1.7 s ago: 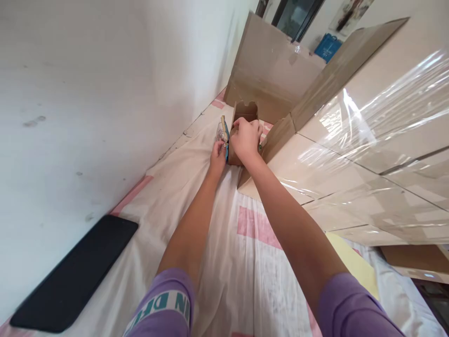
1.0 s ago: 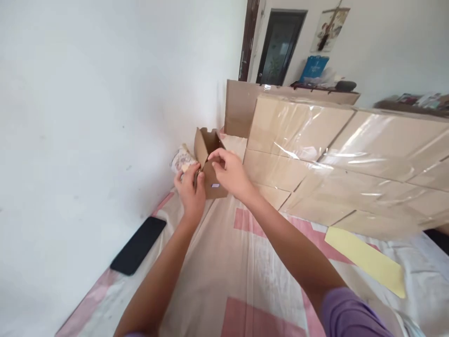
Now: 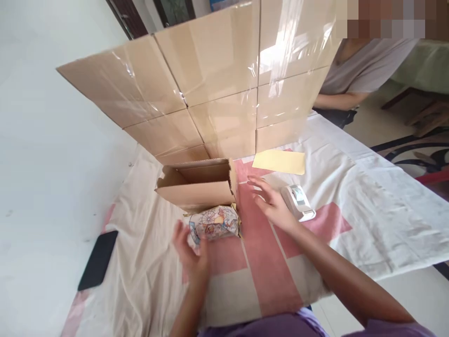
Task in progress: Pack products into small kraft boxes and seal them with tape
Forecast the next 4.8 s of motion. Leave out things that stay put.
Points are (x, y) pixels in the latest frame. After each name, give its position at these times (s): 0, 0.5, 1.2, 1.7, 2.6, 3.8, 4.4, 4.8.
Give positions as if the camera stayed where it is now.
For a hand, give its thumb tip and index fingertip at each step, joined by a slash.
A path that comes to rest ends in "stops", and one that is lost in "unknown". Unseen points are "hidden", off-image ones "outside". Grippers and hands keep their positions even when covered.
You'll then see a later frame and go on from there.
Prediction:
small kraft box: (198, 184) (196, 186) (194, 188) (196, 186) (204, 183) (231, 188) (227, 189) (225, 189)
cartoon-printed pouch: (214, 224) (214, 224) (214, 224) (214, 224) (213, 223) (208, 190) (205, 194) (208, 191)
small white sticker: (200, 185) (240, 188) (239, 184) (271, 155) (274, 161) stops
left hand: (203, 234)/(185, 223) (187, 208)/(182, 208) (187, 208)/(181, 208) (189, 208)/(184, 207) (192, 208)/(190, 200) (209, 214)/(194, 190) (197, 214)/(191, 188) (171, 209)/(197, 186)
right hand: (254, 195)/(248, 179) (241, 187)/(237, 183) (241, 184)/(239, 184) (273, 156)/(273, 151) (227, 230)/(229, 214) (226, 185)/(217, 179) (251, 188)/(249, 168) (254, 187)/(250, 167)

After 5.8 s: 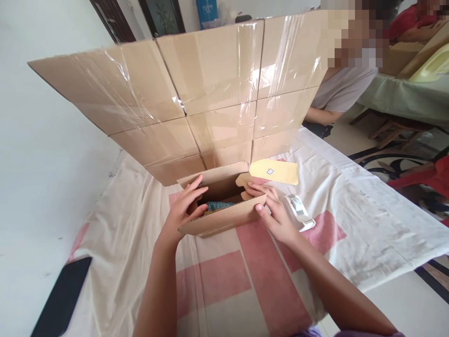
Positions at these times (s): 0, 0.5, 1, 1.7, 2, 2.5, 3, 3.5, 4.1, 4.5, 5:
left hand: (206, 204)/(208, 190) (202, 199)/(185, 173) (177, 199)/(198, 192) (229, 223)/(217, 201) (227, 221)/(220, 200) (226, 220)/(219, 201) (227, 220)/(220, 202) (228, 222)/(223, 201) (227, 220)/(220, 201) stops
right hand: (255, 204)/(245, 191) (261, 202)/(247, 200) (258, 200)/(252, 195) (260, 198)/(249, 195) (272, 196)/(264, 188) (301, 211)/(306, 221) (302, 214)/(307, 219) (303, 216)/(308, 219) (308, 225)/(308, 227) (308, 225)/(308, 231) (307, 226)/(308, 232)

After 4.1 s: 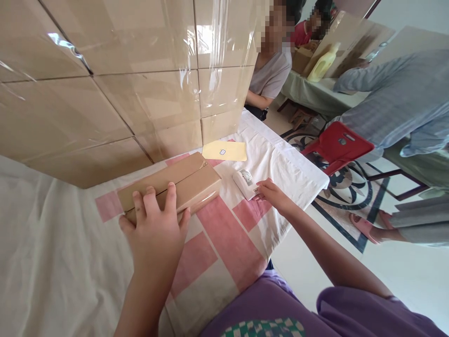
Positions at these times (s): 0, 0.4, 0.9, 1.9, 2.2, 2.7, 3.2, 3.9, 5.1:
small kraft box: (172, 190) (173, 189) (174, 189) (174, 191) (171, 190) (163, 195) (158, 193) (158, 190) (179, 181)
left hand: (183, 205)/(171, 187) (183, 206)/(172, 187) (184, 205)/(170, 187) (183, 206)/(171, 187) (181, 206)/(170, 187) (179, 207)/(172, 184) (177, 206)/(168, 185) (179, 205)/(180, 185) (181, 204)/(186, 184)
right hand: (256, 190)/(256, 192) (256, 190)/(256, 195) (255, 191)/(256, 195) (260, 189)/(261, 195) (257, 181)/(258, 189) (171, 182)/(175, 183) (173, 182)/(176, 184) (178, 178)/(181, 182) (223, 151)/(223, 151)

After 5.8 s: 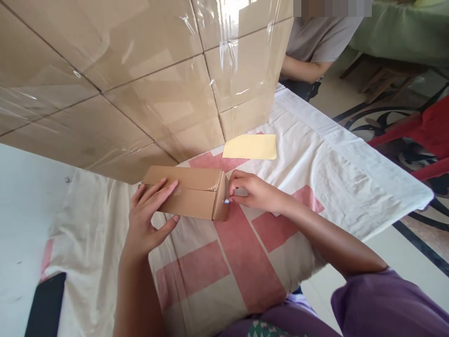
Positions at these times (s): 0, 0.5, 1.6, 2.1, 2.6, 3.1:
small kraft box: (186, 192) (183, 194) hidden (308, 107) (294, 89) (299, 97)
small white sticker: (227, 200) (224, 202) hidden (320, 133) (313, 103) (311, 104)
left hand: (177, 209)/(177, 185) (189, 222)/(183, 194) unknown
right hand: (231, 199)/(232, 200) (226, 201)/(230, 203) (267, 207)/(272, 174) (317, 136)/(325, 124) (311, 138)/(325, 123) (308, 138)/(311, 145)

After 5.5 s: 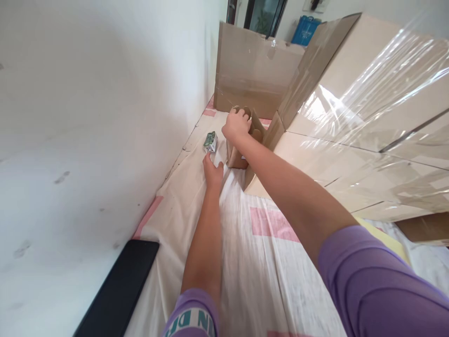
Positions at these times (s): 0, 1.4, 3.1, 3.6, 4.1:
small kraft box: hidden (238, 137) (222, 137) (241, 232) (297, 258)
green and white product pack: (210, 142) (218, 150) (195, 156) (230, 228) outside
small white sticker: hidden (230, 174) hidden (397, 241) (442, 249)
left hand: (220, 163)/(210, 151) (221, 155)/(213, 149) (205, 155)/(197, 149) unknown

